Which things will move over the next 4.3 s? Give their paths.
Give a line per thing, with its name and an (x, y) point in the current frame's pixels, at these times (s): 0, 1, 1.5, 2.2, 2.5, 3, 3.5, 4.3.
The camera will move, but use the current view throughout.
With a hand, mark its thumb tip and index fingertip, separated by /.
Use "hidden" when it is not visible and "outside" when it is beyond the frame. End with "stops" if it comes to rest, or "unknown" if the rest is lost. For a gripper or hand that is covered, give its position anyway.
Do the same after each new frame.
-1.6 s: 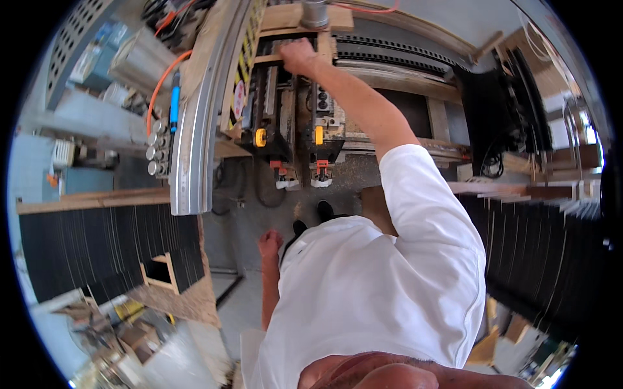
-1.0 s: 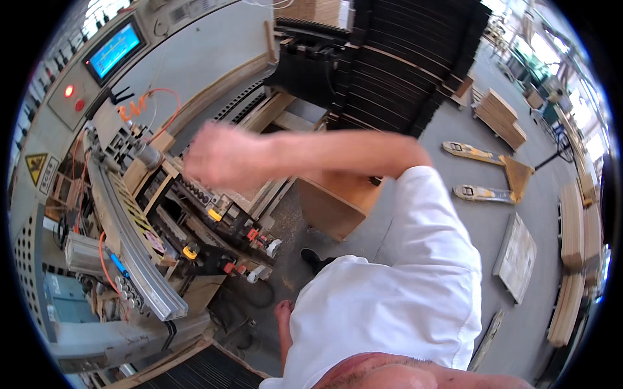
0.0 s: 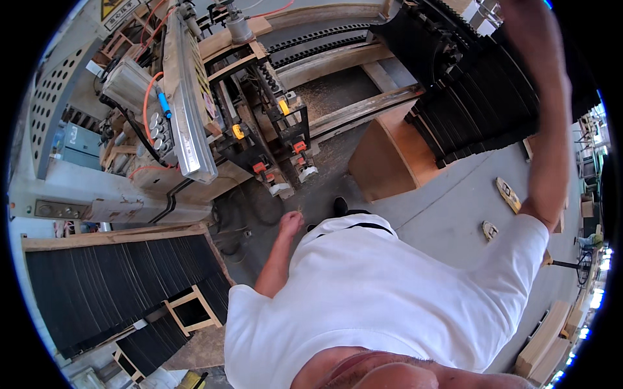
wooden frame with black edges: hidden (321, 40) (330, 45) (322, 48) (338, 36) hidden hidden hidden
left hand: (301, 213)/(303, 214) (261, 112)/(261, 111) (255, 103)/(255, 102) (218, 76)/(226, 82) (224, 72)/(229, 70) (219, 69)/(225, 68) (228, 73)/(233, 71) (226, 80)/(231, 76)
right hand: outside (337, 34)/(332, 34) (350, 37)/(343, 38) (342, 59)/(339, 54) (347, 57)/(346, 47) unknown

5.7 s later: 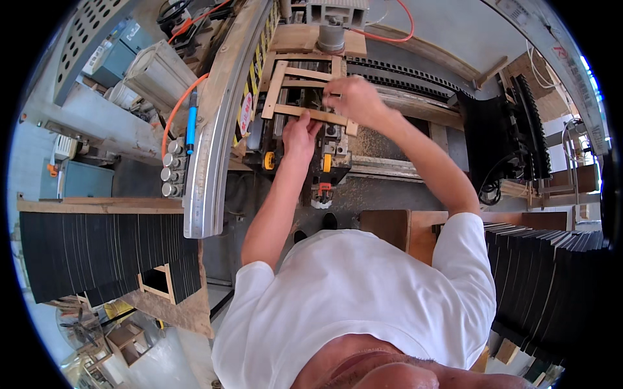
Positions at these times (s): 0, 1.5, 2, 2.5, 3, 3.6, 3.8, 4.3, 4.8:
wooden frame with black edges: (310, 95) (301, 72) (291, 73) (285, 73) (290, 73) (298, 69) (301, 66) (308, 63) (308, 63)
wooden frame with black edges: (308, 100) (300, 75) (291, 76) (285, 76) (290, 76) (299, 72) (301, 69) (307, 66) (307, 66)
left hand: (305, 111)/(307, 110) (273, 230)/(278, 228) (255, 236)/(258, 234) (275, 231)/(277, 231) (273, 233)/(275, 233) (270, 244)/(273, 243) (270, 265)/(271, 267) (262, 270)/(264, 272) (261, 269)/(260, 271)
right hand: (329, 101)/(331, 92) (307, 86)/(303, 77) (299, 89)/(296, 76) (297, 88)/(291, 79) (299, 88)/(296, 78) (308, 82)/(301, 76) (291, 96)/(288, 79) (321, 254)/(322, 247) (327, 252)/(330, 250)

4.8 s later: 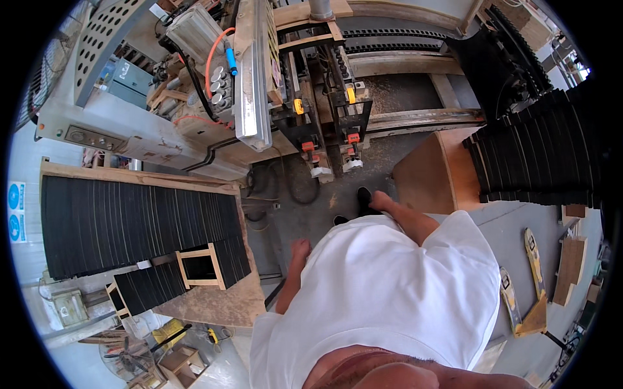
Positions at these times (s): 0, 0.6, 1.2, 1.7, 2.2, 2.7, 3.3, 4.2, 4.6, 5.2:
wooden frame with black edges: (305, 34) (305, 34) (300, 39) (301, 41) (317, 57) (365, 144) (348, 205) (380, 171) (392, 160) (360, 185)
wooden frame with black edges: (305, 37) (305, 37) (300, 42) (301, 44) (317, 60) (364, 145) (337, 207) (314, 231) (315, 231) (321, 227)
left hand: (308, 239)/(308, 243) (308, 242)/(309, 243) (320, 247)/(317, 247) (316, 224)/(319, 225) (316, 180)/(319, 180) (344, 162)/(349, 157) (342, 241)/(330, 229) (317, 261)/(311, 255) (317, 261)/(312, 255) (329, 257)/(320, 251)
right hand: (371, 206)/(373, 204) (335, 165)/(333, 159) (309, 43)/(304, 39) (308, 45)/(301, 40) (328, 68)/(324, 62) (368, 177)/(367, 167) (374, 211)/(373, 211) (403, 189)/(404, 187) (410, 184)/(407, 182) (390, 200)/(386, 197)

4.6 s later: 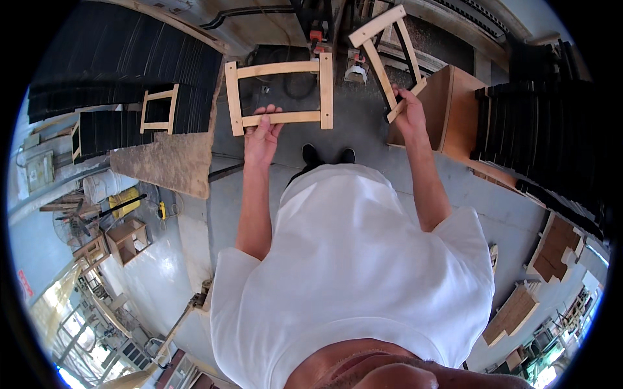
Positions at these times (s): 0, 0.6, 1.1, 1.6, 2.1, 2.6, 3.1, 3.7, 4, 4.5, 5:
wooden frame with black edges: (391, 63) (343, 67) (287, 89) (225, 118) (153, 124) (159, 112) (150, 114) stops
wooden frame with black edges: (279, 93) (285, 88) (279, 88) (235, 117) (161, 123) (168, 111) (161, 113) (163, 112) (163, 112) hidden hidden
left hand: (265, 117)/(264, 109) (278, 115)/(272, 105) (270, 118)/(264, 103) (222, 138)/(219, 132) (147, 139)/(150, 135) (151, 123)/(159, 131) (182, 130)/(174, 136) (170, 134)/(169, 135) (134, 137)/(146, 136) (134, 145)/(137, 141) (249, 95)/(256, 90)
right hand: (400, 90)/(398, 88) (370, 89)/(367, 85) (324, 99)/(320, 96) (262, 113)/(264, 115) (226, 117)/(238, 110) (275, 116)/(278, 118) (274, 124)/(277, 122) (280, 125)/(283, 124) (283, 129)/(286, 127) (284, 129)/(288, 129) (304, 110)/(308, 108)

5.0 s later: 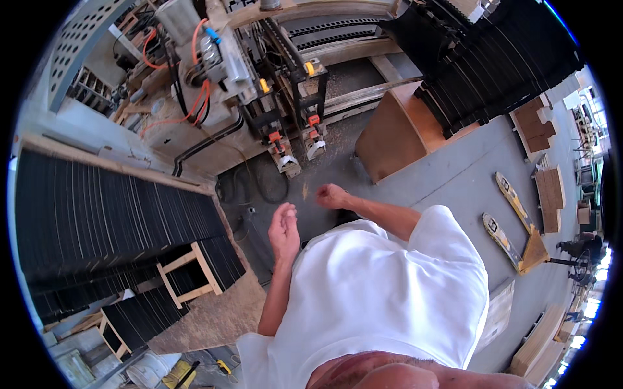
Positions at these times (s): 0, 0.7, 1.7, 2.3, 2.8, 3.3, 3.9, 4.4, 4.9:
flat wooden board: (268, 13) (268, 13) (301, 28) (320, 231) (264, 380) (172, 357) (167, 347) stops
left hand: (289, 212)/(288, 205) (311, 220)/(314, 222) (322, 218)/(324, 220) (307, 282)/(310, 269) (291, 387)/(285, 381) (186, 365)/(184, 359) (192, 344)/(189, 346) (289, 322)/(291, 324) (311, 273)/(311, 275)
right hand: (319, 201)/(319, 197) (298, 13)/(303, 22) (341, 27)/(340, 29) (360, 173)/(354, 174) (287, 323)/(281, 314) (328, 306)/(330, 305) (326, 329)/(329, 320) (503, 134)/(509, 125) unknown

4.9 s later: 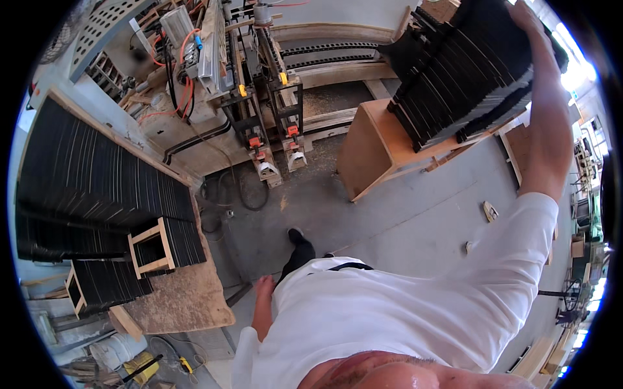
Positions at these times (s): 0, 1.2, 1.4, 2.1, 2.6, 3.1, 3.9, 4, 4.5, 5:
pair of stacked wooden frames: hidden (316, 22) (289, 65) (259, 63) (255, 51) (253, 43) (245, 34) (247, 32) (247, 39) (249, 35)
left hand: (270, 274)/(271, 276) (302, 102)/(310, 102) (281, 80)/(292, 79) (255, 75)/(259, 75) (255, 71)/(261, 73) (257, 147)/(262, 148) (256, 173)/(260, 174) (256, 170)/(260, 172) (258, 172)/(263, 175) (262, 188)/(266, 191)
right hand: (507, 7)/(518, 10) (341, 46)/(333, 35) (308, 86)/(304, 77) (278, 70)/(275, 65) (261, 61)/(257, 57) (247, 52)/(243, 49) (240, 42)/(236, 39) (241, 43)/(237, 39) (232, 47)/(228, 46) (239, 42)/(235, 40)

